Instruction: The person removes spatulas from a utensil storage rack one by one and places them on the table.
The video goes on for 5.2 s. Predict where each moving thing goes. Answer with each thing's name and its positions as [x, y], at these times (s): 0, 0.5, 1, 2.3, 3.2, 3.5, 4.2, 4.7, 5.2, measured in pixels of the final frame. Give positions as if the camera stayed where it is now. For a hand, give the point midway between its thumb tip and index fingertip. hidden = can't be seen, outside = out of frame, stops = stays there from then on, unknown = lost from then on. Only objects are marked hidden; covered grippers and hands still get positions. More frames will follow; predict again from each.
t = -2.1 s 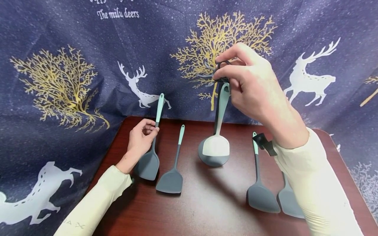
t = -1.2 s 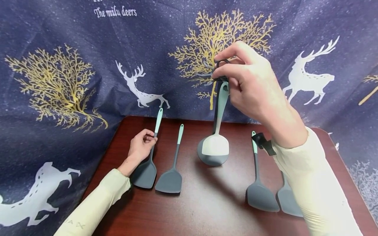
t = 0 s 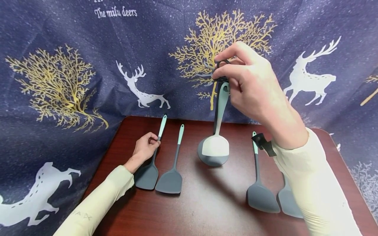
right hand: [225, 76] [226, 76] [226, 75] [225, 75] [224, 75] [224, 76] [220, 74] stops

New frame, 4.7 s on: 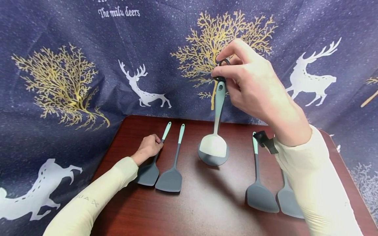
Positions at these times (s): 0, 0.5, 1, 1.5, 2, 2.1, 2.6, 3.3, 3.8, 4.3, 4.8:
left hand: [160, 144] [158, 143] [165, 136] [172, 134] [181, 131] [183, 131] [197, 126] [214, 122] [217, 121] [215, 121] [214, 121]

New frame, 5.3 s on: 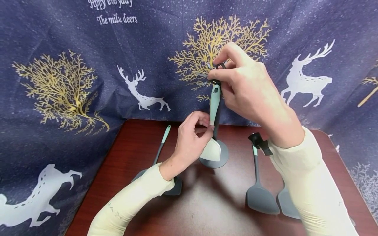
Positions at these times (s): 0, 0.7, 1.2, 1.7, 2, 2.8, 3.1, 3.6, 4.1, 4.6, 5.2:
white spatula with mint handle: [211, 131] [211, 132] [211, 133] [211, 136] [210, 137] [197, 139] [191, 139] [181, 138] [166, 137] [153, 135] [143, 132]
left hand: [211, 124] [211, 124] [211, 126] [210, 130] [209, 131] [197, 135] [191, 134] [180, 133] [164, 130] [151, 128] [141, 123]

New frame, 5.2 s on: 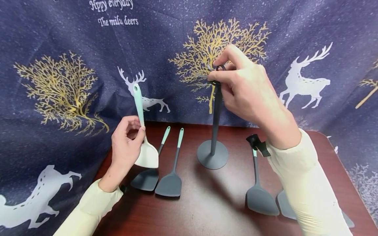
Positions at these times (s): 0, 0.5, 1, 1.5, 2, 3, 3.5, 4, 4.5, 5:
white spatula with mint handle: [144, 133] [139, 132] [134, 135] [132, 142] [132, 149] [135, 157] [135, 159] [136, 158] stops
left hand: [141, 124] [135, 122] [132, 124] [130, 128] [133, 134] [139, 144] stops

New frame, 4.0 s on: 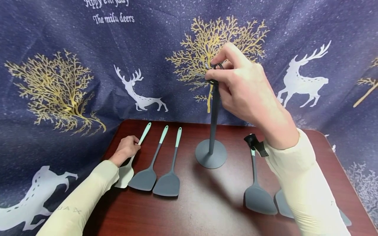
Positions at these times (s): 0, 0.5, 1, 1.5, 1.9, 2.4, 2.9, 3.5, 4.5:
left hand: [137, 144] [138, 143] [139, 144] [138, 145] [138, 144] [138, 144] [140, 143] [148, 138] [170, 136]

